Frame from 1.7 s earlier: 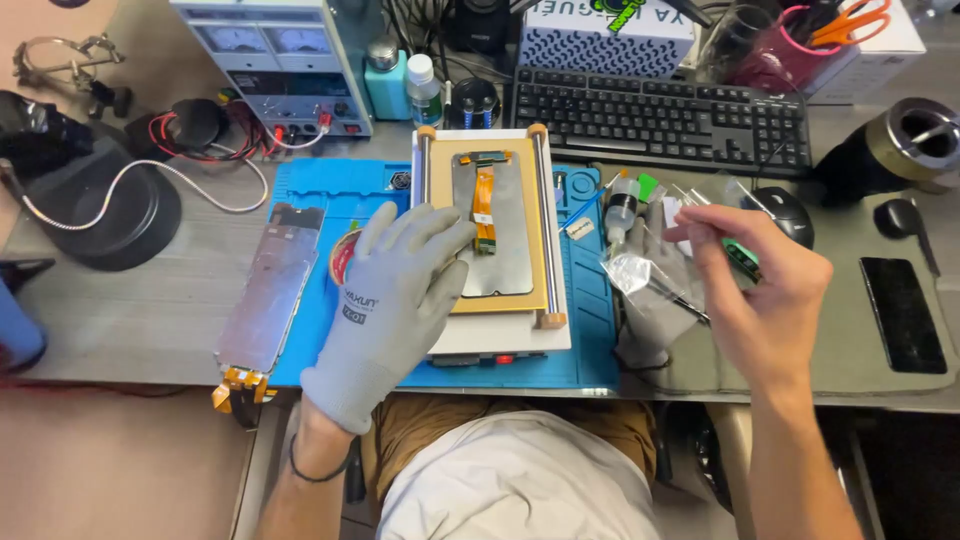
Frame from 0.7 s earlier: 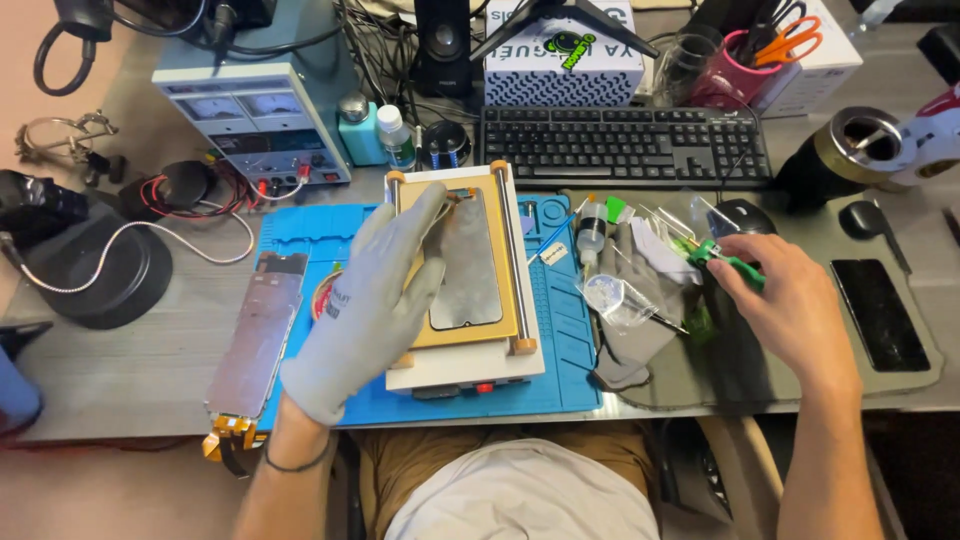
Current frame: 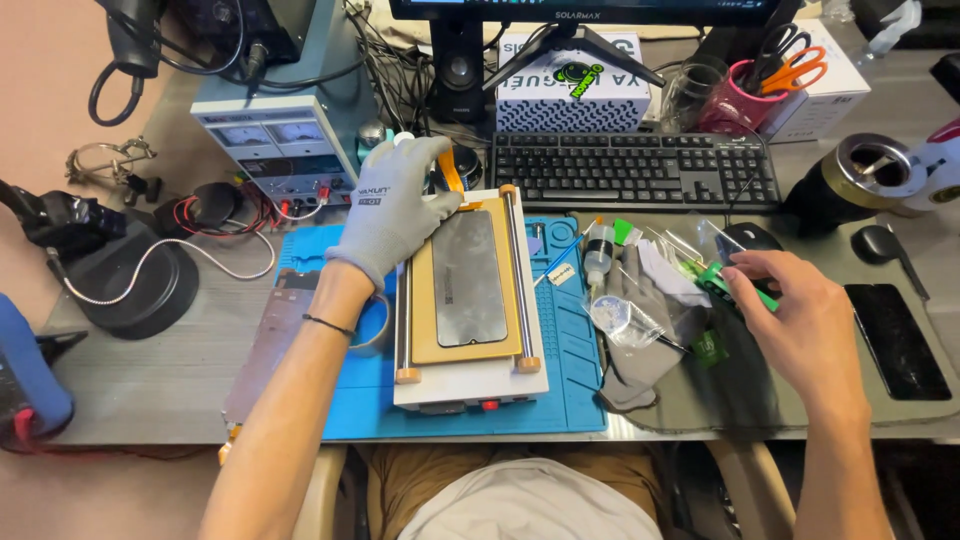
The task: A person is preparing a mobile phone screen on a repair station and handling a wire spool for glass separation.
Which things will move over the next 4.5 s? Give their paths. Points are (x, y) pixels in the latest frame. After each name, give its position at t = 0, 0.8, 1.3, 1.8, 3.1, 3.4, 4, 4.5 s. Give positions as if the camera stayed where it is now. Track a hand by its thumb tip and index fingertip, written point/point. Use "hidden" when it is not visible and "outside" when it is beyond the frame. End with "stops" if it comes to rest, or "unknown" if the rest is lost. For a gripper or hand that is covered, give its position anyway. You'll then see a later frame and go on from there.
small wire spool with blue label: (610, 315) (610, 315) (610, 315) (610, 315) (613, 339) (581, 397) (583, 397) (595, 390)
green handheld electric tool: (738, 291) (746, 288) (719, 306) stops
left hand: (455, 193)/(451, 147) (422, 205)/(443, 193) (408, 298)/(426, 287) (428, 305)/(446, 294) (523, 363)/(513, 319) (530, 377)/(557, 373) (467, 346)/(489, 363) (514, 394)/(512, 417)
right hand: (731, 276)/(732, 268) (737, 277)/(731, 269) (697, 310)/(690, 303) (685, 332)/(697, 328) (623, 348)/(621, 321) (591, 404)/(585, 378) (590, 399)/(607, 384) (606, 389)/(600, 364)

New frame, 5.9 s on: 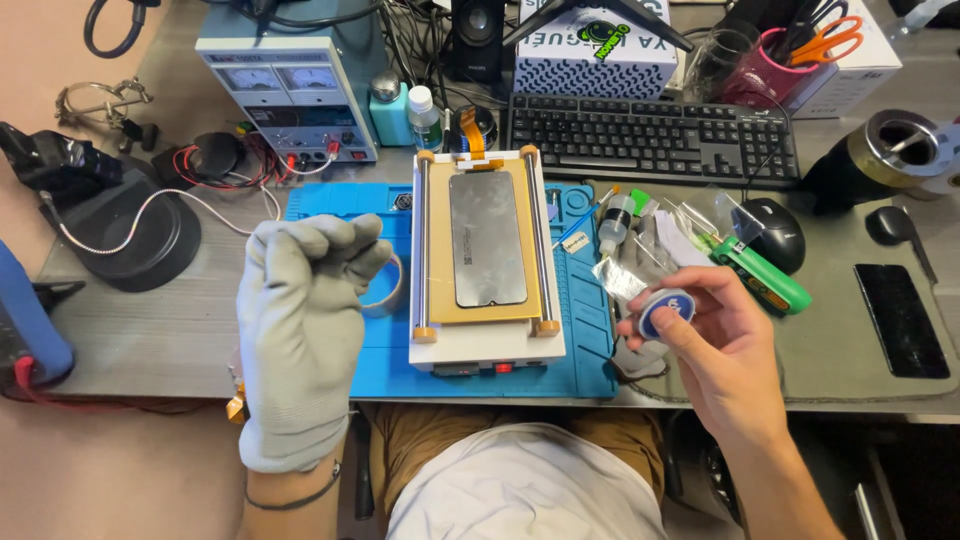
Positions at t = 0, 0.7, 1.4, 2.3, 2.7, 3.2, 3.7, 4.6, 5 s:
small wire spool with blue label: (666, 314) (686, 314) (690, 327) (713, 283) (707, 284) (692, 297) (689, 302) (639, 351) (650, 358)
left hand: (289, 236)/(307, 248) (377, 280)/(393, 275) (453, 331)/(452, 336) (490, 333)/(493, 343) (499, 337)/(504, 353) (534, 352)/(535, 378) (526, 354)/(533, 364) (406, 275)/(420, 292) (392, 279)/(411, 297)
right hand: (659, 317)/(664, 290) (673, 319)/(692, 281) (668, 296)/(700, 337) (702, 298)/(697, 262) (719, 271)/(727, 269) (695, 289)/(717, 288) (669, 310)/(679, 272) (631, 371)/(613, 339) (642, 376)/(630, 343)

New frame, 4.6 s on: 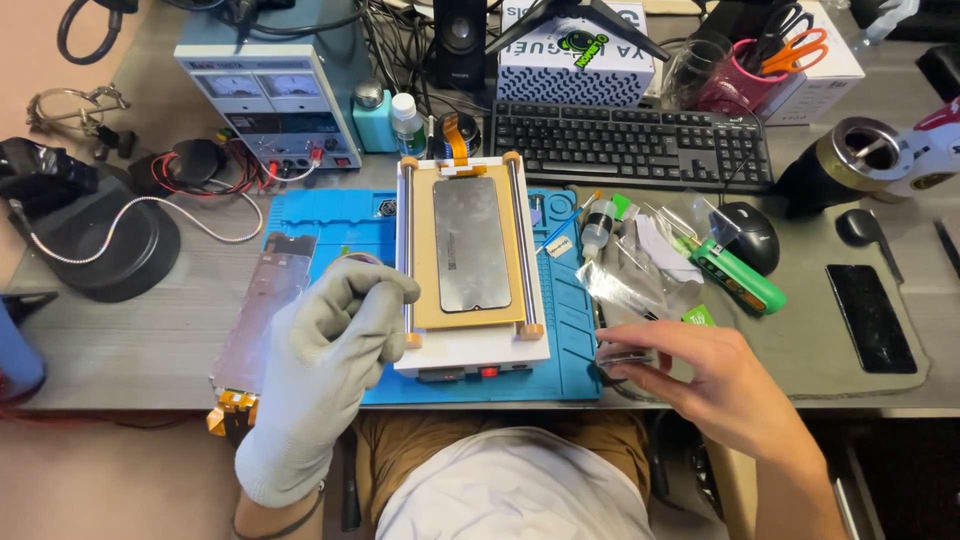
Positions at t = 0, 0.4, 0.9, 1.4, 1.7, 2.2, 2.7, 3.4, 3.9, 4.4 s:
small wire spool with blue label: (624, 354) (635, 361) (700, 297) (689, 296) (672, 309) (655, 320) (657, 306) (651, 308) (628, 312) (562, 410)
left hand: (392, 282)/(406, 299) (378, 286)/(398, 304) (502, 360)/(510, 379) (553, 393)/(565, 397) (559, 397)/(574, 399) (520, 402)/(520, 420) (489, 357)/(515, 382) (375, 265)/(411, 261) (389, 268)/(420, 257) (367, 268)/(387, 334)
right hand: (617, 374)/(599, 343) (628, 378)/(615, 346) (698, 306)/(698, 259) (683, 303)/(700, 262) (685, 303)/(696, 292) (665, 316)/(670, 297) (670, 295)/(677, 289) (662, 293)/(676, 289) (632, 314)/(632, 286) (563, 409)/(573, 398)

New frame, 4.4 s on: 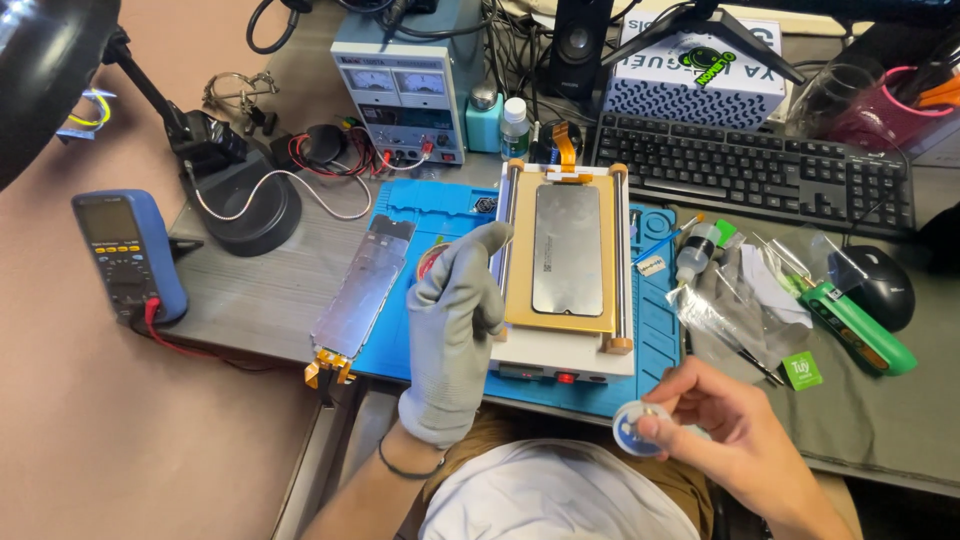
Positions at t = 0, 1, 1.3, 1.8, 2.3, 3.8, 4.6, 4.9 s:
small wire spool with blue label: (642, 428) (722, 389) (677, 386) (662, 384) (679, 368) (697, 329) (691, 308) (692, 306)
left hand: (481, 255)/(488, 320) (527, 330)/(512, 354) (488, 272)/(488, 317) (449, 246)/(441, 291) (453, 249)/(449, 282) (519, 316)/(505, 336) (520, 313)/(509, 332) (532, 318)/(512, 337)
right hand: (643, 426)/(655, 418) (729, 375)/(719, 370) (667, 373)/(656, 374) (638, 369)/(625, 387) (651, 346)/(648, 381) (669, 308)/(661, 334) (649, 299)/(657, 314) (648, 296)/(655, 311)

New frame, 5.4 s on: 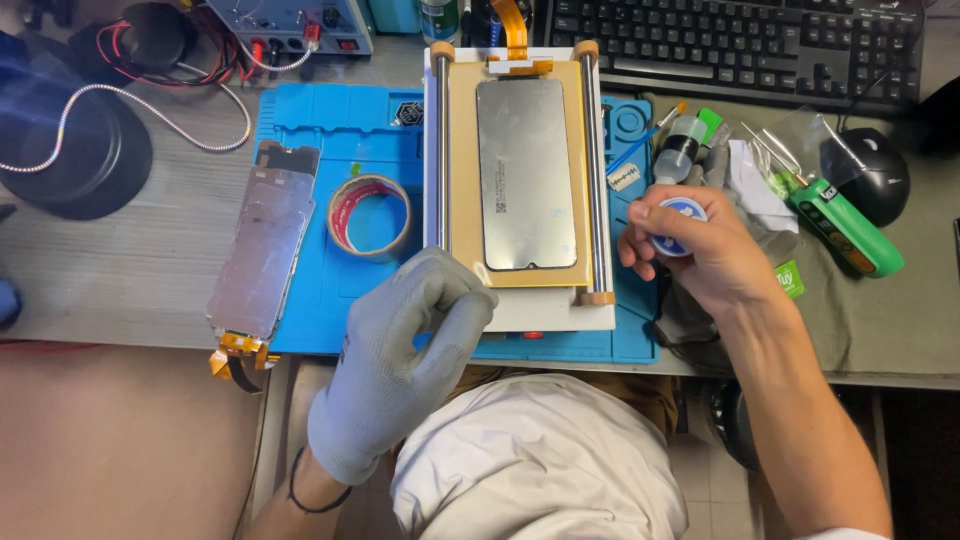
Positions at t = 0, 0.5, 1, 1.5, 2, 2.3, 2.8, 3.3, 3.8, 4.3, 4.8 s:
small wire spool with blue label: (678, 225) (671, 229) (669, 240) (668, 247) (660, 252) (658, 244) (664, 231) (672, 216) (687, 182) (683, 142) (680, 138)
left hand: (479, 292)/(462, 330) (487, 298)/(459, 340) (411, 259)/(423, 306) (389, 222)/(374, 281) (374, 212)/(362, 268) (373, 212)/(362, 271) (386, 217)/(378, 273) (400, 260)/(403, 308) (480, 302)/(469, 343) (532, 323)/(512, 360) (519, 328)/(501, 362)
right hand: (630, 213)/(646, 238) (625, 215)/(637, 242) (620, 225)/(634, 250) (618, 238)/(626, 262) (610, 240)/(617, 265) (610, 235)/(620, 260) (617, 221)/(628, 249) (625, 204)/(641, 233) (637, 168)/(661, 205) (629, 133)/(648, 162) (625, 130)/(646, 161)

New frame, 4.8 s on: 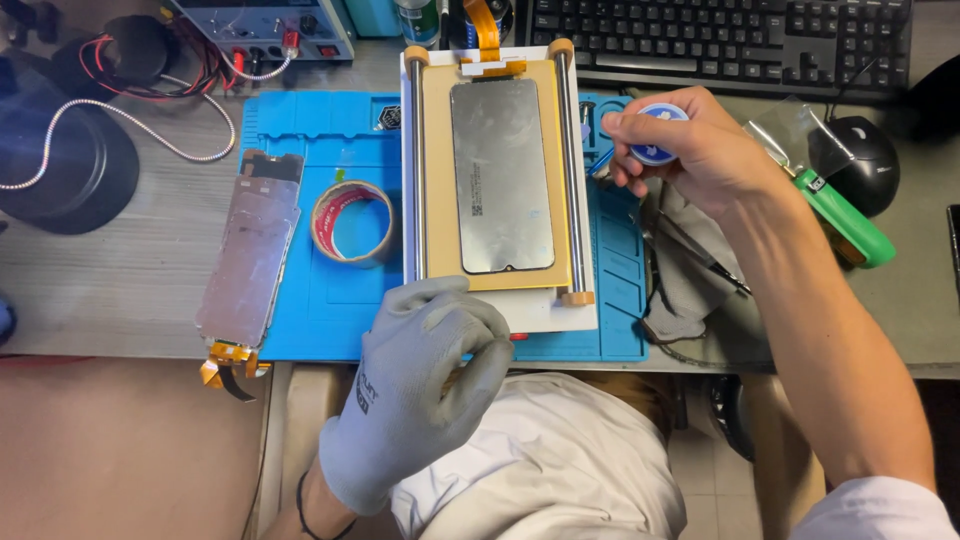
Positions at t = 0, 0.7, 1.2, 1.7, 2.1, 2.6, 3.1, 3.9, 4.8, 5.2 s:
small wire spool with blue label: (658, 133) (655, 154) (644, 174) (634, 196) (629, 204) (643, 168) (653, 132) (650, 155) (651, 184) (642, 193)
left hand: (496, 330)/(476, 366) (466, 357)/(450, 397) (441, 369)/(434, 406) (416, 389)/(416, 416) (410, 382)/(409, 408) (450, 356)/(449, 382) (492, 341)/(482, 364) (430, 358)/(460, 369) (415, 340)/(445, 348) (480, 291)/(456, 350)
right hand: (604, 127)/(626, 158) (599, 153)/(629, 181) (584, 174)/(609, 204) (570, 195)/(592, 227) (565, 203)/(585, 238) (579, 166)/(607, 204) (595, 127)/(616, 166) (593, 151)/(614, 188) (590, 175)/(614, 215) (580, 187)/(597, 224)

